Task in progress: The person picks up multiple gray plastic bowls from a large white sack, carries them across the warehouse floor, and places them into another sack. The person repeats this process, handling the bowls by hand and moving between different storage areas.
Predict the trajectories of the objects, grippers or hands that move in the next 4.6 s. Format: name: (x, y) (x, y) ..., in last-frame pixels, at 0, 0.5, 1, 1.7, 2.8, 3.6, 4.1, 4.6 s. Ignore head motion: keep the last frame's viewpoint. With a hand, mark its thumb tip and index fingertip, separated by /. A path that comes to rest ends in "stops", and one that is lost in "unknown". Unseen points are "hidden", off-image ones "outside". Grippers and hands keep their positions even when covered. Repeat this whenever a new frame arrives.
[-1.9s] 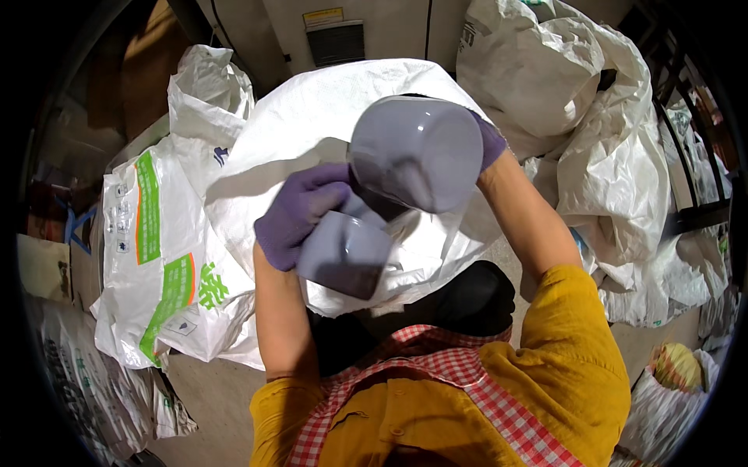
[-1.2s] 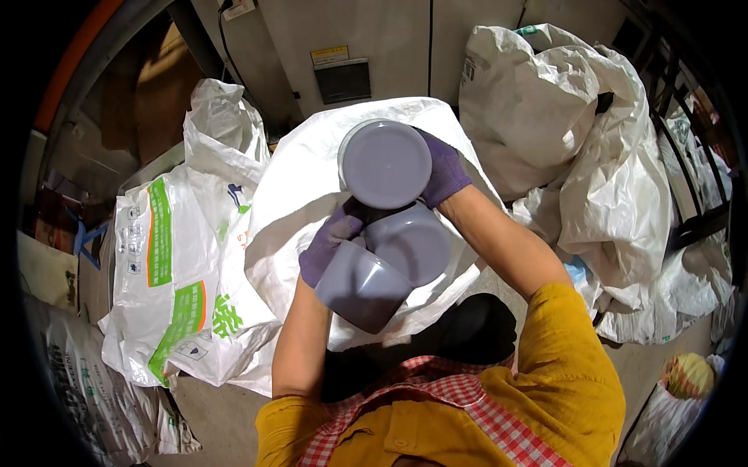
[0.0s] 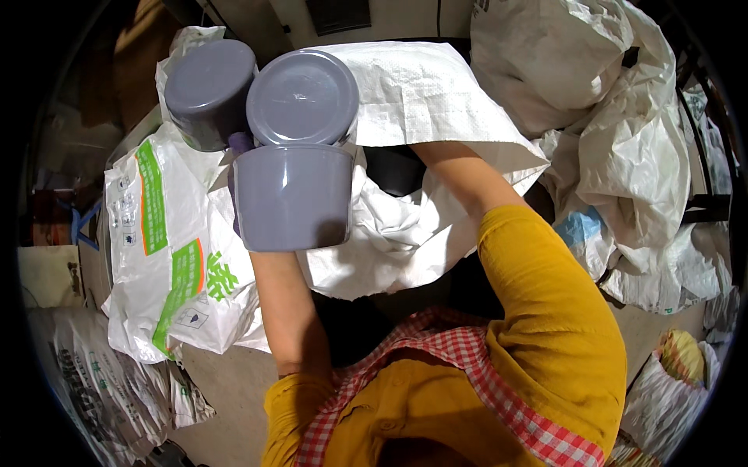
bunch of gray plastic bowls: (275, 140) (290, 133) (293, 131) (308, 117) (298, 142) (304, 138) (308, 134) (311, 127)
left hand: (242, 150)/(264, 148) (248, 138)/(270, 135) (252, 140)/(275, 132) (264, 130)/(289, 123) (255, 144)/(284, 131) (265, 137)/(287, 120) (267, 136)/(290, 124) (270, 130)/(288, 128)
right hand: (344, 98)/(341, 98) (366, 132)/(367, 130) (345, 135)/(348, 133) (389, 152)/(380, 136) (471, 165)/(454, 115) (457, 164)/(459, 128) (465, 170)/(457, 132) (443, 174)/(452, 129)

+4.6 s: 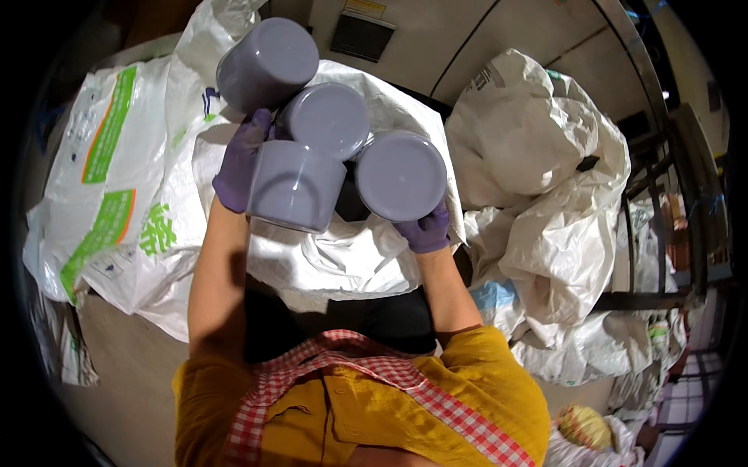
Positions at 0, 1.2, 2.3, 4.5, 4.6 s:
gray plastic bowl: (401, 176) (400, 148) (389, 161) hidden hidden
gray plastic bowl: hidden (393, 196) (378, 200) (376, 205) (377, 198)
left hand: (262, 113)/(279, 118) (287, 125)/(279, 132) (268, 112)/(289, 110) stops
right hand: (391, 211)/(413, 176) (392, 204)/(405, 182) (396, 210)/(404, 191) (386, 211)/(375, 196) (387, 211)/(373, 194)

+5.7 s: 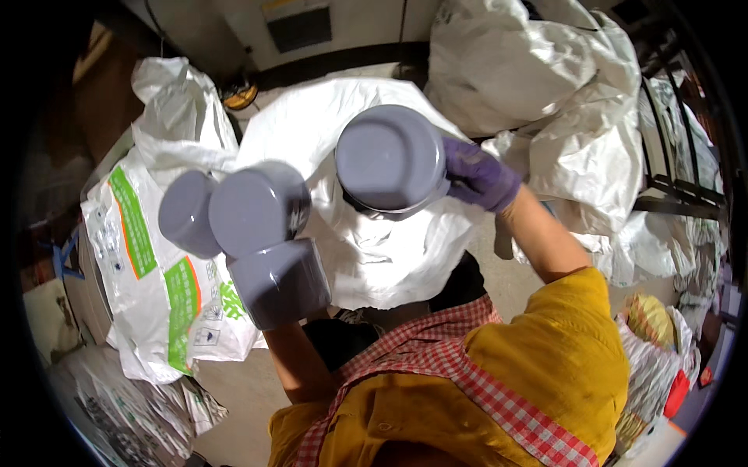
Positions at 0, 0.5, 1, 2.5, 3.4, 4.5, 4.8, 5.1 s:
bunch of gray plastic bowls: (249, 233) (395, 324) hidden (703, 356) (707, 241) (699, 130) (693, 109) (690, 87)
gray plastic bowl: (390, 159) (732, 218) hidden (676, 404) (709, 280) (704, 144) (703, 139) (695, 118)
gray plastic bowl: (392, 210) hidden hidden (683, 378) (707, 272) (703, 152) (703, 145) (696, 124)
left hand: (242, 246)/(259, 228) (342, 314)/(395, 283) unknown
right hand: (438, 171)/(416, 155) (717, 296)/(729, 260) unknown

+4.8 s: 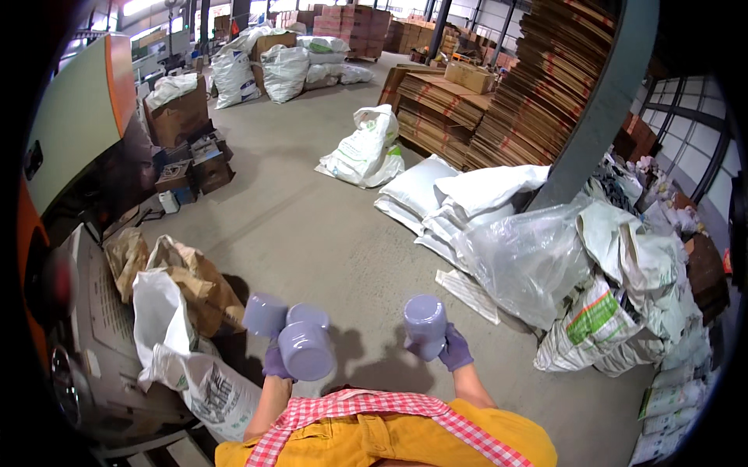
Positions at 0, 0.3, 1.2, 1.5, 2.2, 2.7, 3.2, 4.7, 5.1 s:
bunch of gray plastic bowls: (294, 330) (305, 236) (269, 122) (265, 114) (250, 100) (246, 87) (221, 93) (170, 88) (152, 93)
gray plastic bowl: (424, 318) (406, 252) (324, 133) (319, 131) (286, 98) (282, 97) (240, 81) (188, 84) (169, 95)
gray plastic bowl: (423, 344) (406, 274) hidden hidden hidden hidden hidden hidden hidden
left hand: (276, 331)/(290, 326) (289, 230)/(300, 229) (262, 119)/(267, 119) (259, 112)/(263, 115) (245, 98)/(248, 100) (242, 86)/(244, 87) (217, 92)/(219, 94) (168, 88)/(168, 89) (150, 92)/(149, 94)
right hand: (437, 335)/(436, 327) (424, 257)/(416, 256) (333, 132)/(330, 134) (323, 130)/(323, 132) (292, 97)/(292, 97) (285, 95)/(286, 98) (244, 79)/(244, 82) (191, 81)/(190, 83) (171, 91)/(170, 94)

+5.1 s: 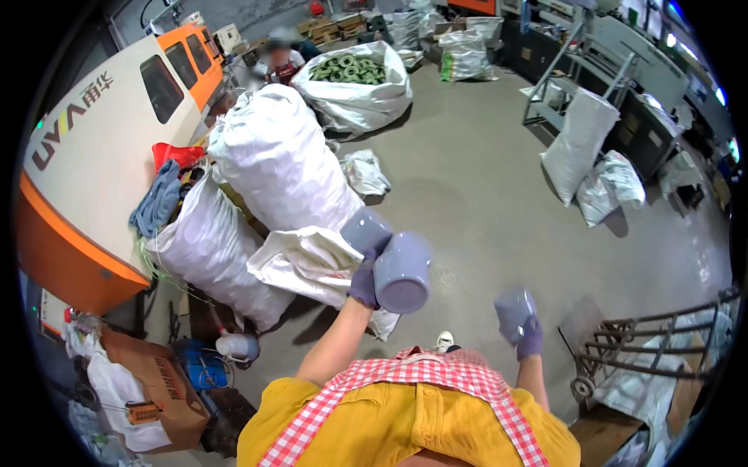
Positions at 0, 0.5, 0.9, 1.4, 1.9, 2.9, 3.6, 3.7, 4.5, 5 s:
bunch of gray plastic bowls: (392, 258) (385, 157) (380, 101) (368, 85) (333, 73) (307, 74) (294, 77) (291, 79) (283, 80) (281, 86)
gray plastic bowl: (514, 311) (456, 88) (438, 54) (401, 28) (358, 27) (332, 29) (311, 31) (305, 33) (295, 40) (291, 42)
gray plastic bowl: hidden (464, 157) (444, 110) (407, 80) (369, 71) (340, 63) (322, 62) (317, 63) (309, 66) (304, 68)
left hand: (371, 248)/(389, 242) (372, 152)/(383, 150) (373, 99)/(381, 98) (358, 85)/(365, 83) (332, 73)/(335, 74) (310, 74)/(307, 75) (289, 77)/(291, 79) (286, 80)/(289, 80) (279, 79)/(284, 78) (276, 86)/(281, 87)
right hand: (531, 316)/(523, 312) (485, 138)/(473, 141) (463, 97)/(452, 99) (417, 67)/(408, 72) (376, 59)/(369, 64) (343, 54)/(338, 57) (327, 54)/(324, 57) (323, 55)/(319, 58) (314, 57)/(312, 60) (307, 59)/(307, 63)

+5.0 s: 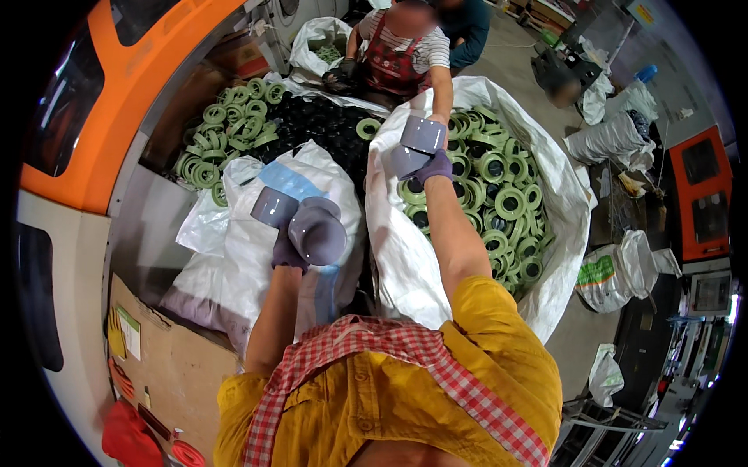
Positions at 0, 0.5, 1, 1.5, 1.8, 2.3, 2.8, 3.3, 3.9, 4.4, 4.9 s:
bunch of gray plastic bowls: (303, 222) (297, 230) (309, 207) (324, 211) (327, 219) (327, 210) (319, 222) (323, 223) (312, 242) (289, 256) (315, 228)
gray plastic bowl: (423, 135) (400, 127) (400, 127) (400, 127) (400, 127) (400, 127) (400, 127) (400, 127) (400, 127) (431, 140) (442, 192)
gray plastic bowl: (408, 161) (418, 160) (390, 212) (391, 218) (390, 224) (414, 200) (399, 186) (402, 188) (401, 195) (408, 175) (409, 222)
left hand: (287, 218)/(305, 211) (278, 226)/(295, 216) (292, 210)/(315, 201) (296, 208)/(326, 201) (307, 217)/(329, 216) (310, 212)/(319, 205) (312, 224)/(309, 216) (316, 224)/(314, 216) (303, 242)/(307, 235) (279, 254)/(282, 247) (293, 222)/(314, 216)
right hand: (436, 142)/(428, 142) (430, 152)/(431, 149) (403, 207)/(400, 193) (404, 218)/(402, 202) (402, 223)/(399, 207) (414, 227)/(407, 224) (404, 225)/(397, 229) (407, 224)/(399, 226) (411, 188)/(413, 180) (426, 160)/(417, 156) (433, 186)/(413, 183)

